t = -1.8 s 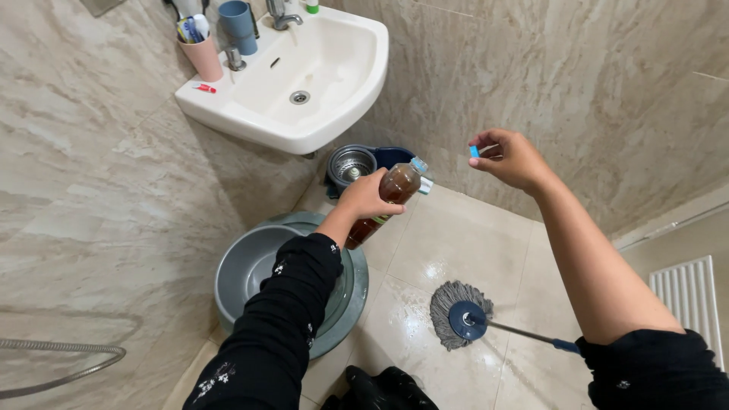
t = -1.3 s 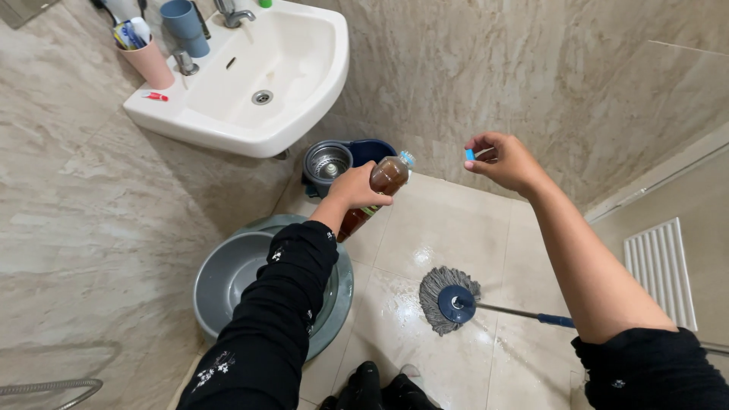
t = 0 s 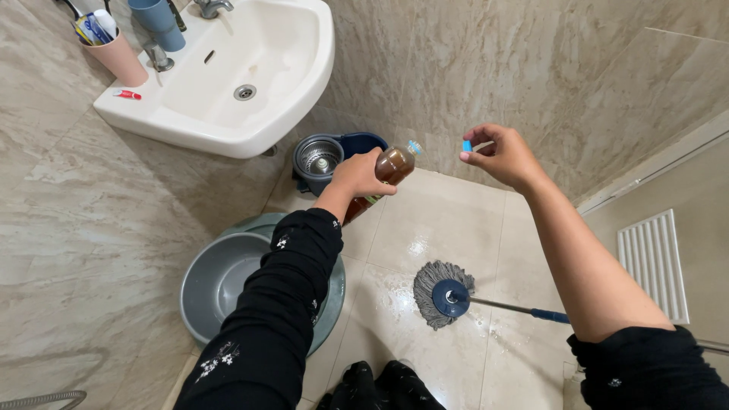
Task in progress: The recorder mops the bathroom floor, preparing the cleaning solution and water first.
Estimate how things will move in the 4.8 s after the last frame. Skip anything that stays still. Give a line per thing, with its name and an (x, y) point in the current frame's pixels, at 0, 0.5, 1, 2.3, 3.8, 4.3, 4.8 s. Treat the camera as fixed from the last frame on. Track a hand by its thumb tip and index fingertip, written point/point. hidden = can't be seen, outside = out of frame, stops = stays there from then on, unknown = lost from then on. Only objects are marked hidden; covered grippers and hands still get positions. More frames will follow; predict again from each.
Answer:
bottle of brown liquid: (380, 181) (381, 181) (365, 182) (378, 183) (242, 239) (85, 371) outside
small blue bottle cap: (467, 146) (477, 151) (474, 156) (492, 160) (205, 221) outside outside
left hand: (391, 194)/(379, 156) (389, 196)/(377, 161) (374, 195)/(361, 157) (387, 197)/(373, 161) (259, 258)/(219, 209) outside/(1, 371) outside
right hand: (461, 156)/(467, 141) (471, 161)/(477, 148) (469, 165)/(474, 153) (485, 169)/(492, 157) (239, 215)/(208, 202) outside outside

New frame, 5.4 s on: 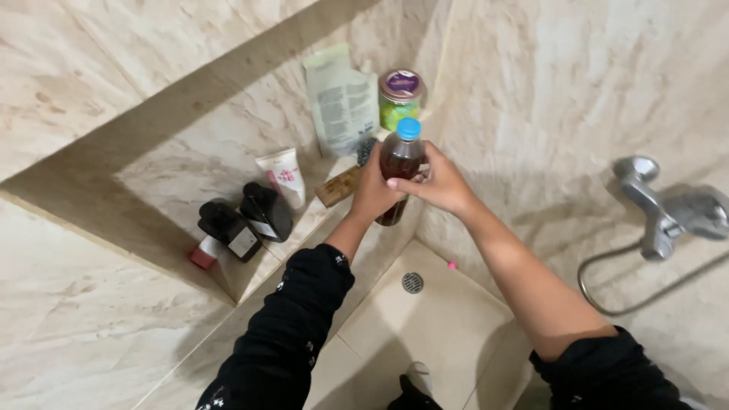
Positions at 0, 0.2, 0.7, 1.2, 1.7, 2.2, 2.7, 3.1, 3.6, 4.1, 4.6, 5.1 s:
bottle of brown liquid: (398, 174) (362, 162) (329, 131) (326, 146) (330, 129) (330, 129) (330, 129) hidden hidden hidden hidden hidden
small blue bottle cap: (409, 129) (358, 116) (308, 94) (304, 112) (314, 95) (314, 95) hidden hidden hidden hidden hidden hidden
left hand: (419, 179)/(393, 143) (381, 168)/(352, 129) (335, 135)/(295, 113) (331, 163)/(289, 133) (351, 179)/(305, 144) (468, 223)/(449, 180) (595, 322)/(602, 270) (641, 366)/(656, 319) (656, 336)/(675, 299) (633, 390)/(655, 363) outside outside/(651, 396)
right hand: (393, 185)/(407, 147) (348, 168)/(364, 129) (306, 138)/(321, 101) (312, 157)/(324, 118) (337, 165)/(349, 129) (467, 217)/(485, 183) (621, 350)/(666, 322) outside outside outside outside outside

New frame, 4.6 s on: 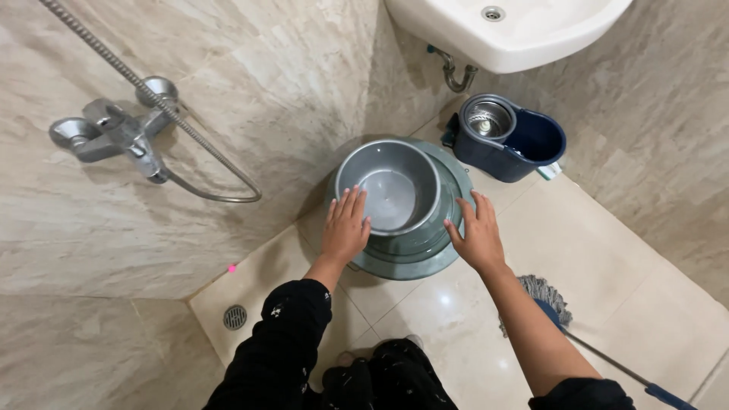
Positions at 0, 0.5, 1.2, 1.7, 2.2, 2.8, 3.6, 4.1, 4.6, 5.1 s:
gray plastic basin: (388, 188) (388, 188) (409, 173) (429, 153) (470, 103) (534, 10) outside outside stops
left hand: (368, 219)/(363, 191) (363, 212)/(356, 187) (369, 208)/(360, 200) (381, 187)/(375, 183) (399, 136)/(393, 137) (455, 39)/(448, 49) (523, 28)/(503, 12) (507, 55)/(491, 38) (492, 86)/(475, 66) (462, 143)/(446, 122)
right hand: (445, 222)/(459, 199) (444, 216)/(466, 190) (424, 221)/(432, 220) (449, 205)/(456, 205) (486, 166)/(492, 167) (557, 85)/(555, 90) (575, 56)/(598, 50) (540, 83)/(567, 64) (518, 120)/(544, 96) (496, 173)/(520, 148)

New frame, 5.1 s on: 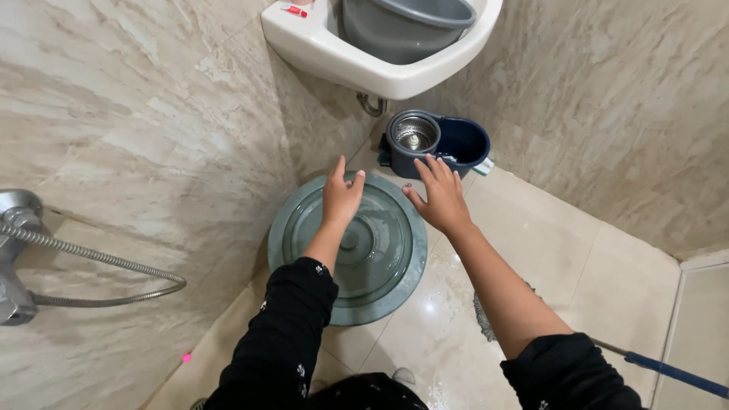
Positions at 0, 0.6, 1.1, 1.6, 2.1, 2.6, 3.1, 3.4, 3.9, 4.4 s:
round green barrel lid: (350, 245) (350, 245) (350, 245) (347, 252) (344, 256) (344, 254) (350, 245) (357, 241) (350, 197) (345, 199)
left hand: (361, 172)/(341, 156) (317, 274)/(304, 259) (295, 315)/(270, 309) (295, 323)/(292, 331) (293, 324)/(290, 337) (286, 298)/(281, 316) (291, 278)/(297, 284) (295, 264)/(305, 267) (284, 216)/(294, 223) (284, 228)/(292, 224)
right hand: (405, 192)/(418, 160) (390, 274)/(406, 243) (393, 305)/(413, 277) (400, 301)/(413, 302) (408, 298)/(416, 304) (370, 348)/(371, 343) (378, 304)/(375, 290) (392, 275)/(377, 266) (365, 204)/(358, 207) (367, 204)/(356, 208)

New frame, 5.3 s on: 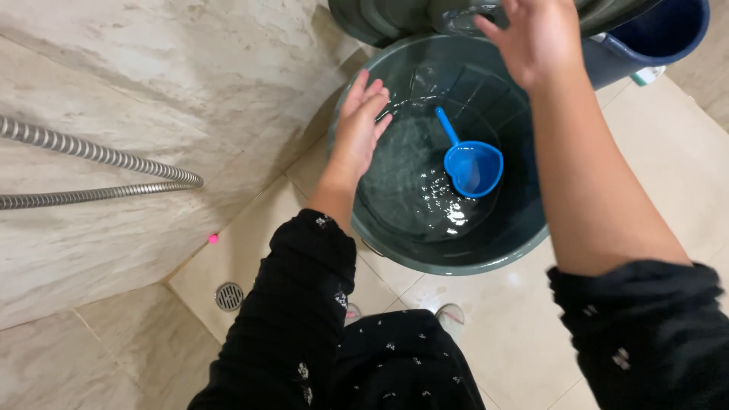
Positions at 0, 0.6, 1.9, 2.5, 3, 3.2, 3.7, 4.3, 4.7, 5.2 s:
round green barrel lid: (478, 16) (480, 61) (437, 30) stops
blue heart-shaped water dipper: (473, 167) (473, 167) (473, 167) (473, 167) (473, 167) (473, 167) (473, 167) (419, 221) (417, 238) (418, 203)
left hand: (381, 95)/(364, 71) (386, 103)/(385, 86) (401, 59)/outside (383, 90)/(376, 37) (341, 154)/(339, 118) (352, 165)/(355, 130) (357, 203)/(362, 170) (361, 209)/(370, 179) (360, 207)/(376, 179) (359, 211)/(370, 180)
right hand: outside (531, 120)/(531, 96) (536, 45)/outside (501, 101)/(508, 61) (455, 173)/(445, 149) (449, 177)/(436, 156) (449, 188)/(440, 175) (437, 209)/(431, 200) (452, 232)/(455, 230) (430, 230)/(433, 237)

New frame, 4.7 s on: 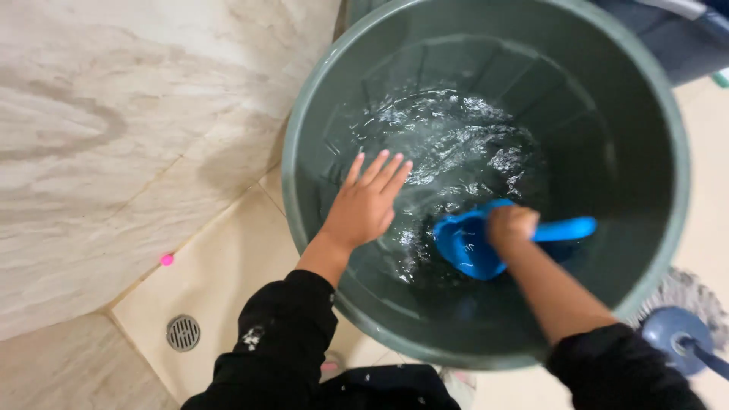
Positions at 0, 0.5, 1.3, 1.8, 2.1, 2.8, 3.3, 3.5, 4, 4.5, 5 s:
blue heart-shaped water dipper: (478, 240) (455, 200) (695, 385) outside outside outside outside (632, 234) (464, 179) stops
left hand: (388, 205)/(409, 163) (392, 210)/(404, 161) (567, 289)/(595, 246) (564, 303)/(591, 268) (557, 307)/(586, 274) (545, 307)/(573, 274) (539, 306)/(566, 267) (534, 324)/(562, 280) outside/(618, 357) outside unknown
right hand: (499, 225)/(502, 222) (485, 226)/(489, 236) outside outside outside outside outside (652, 326)/(682, 312) outside outside outside

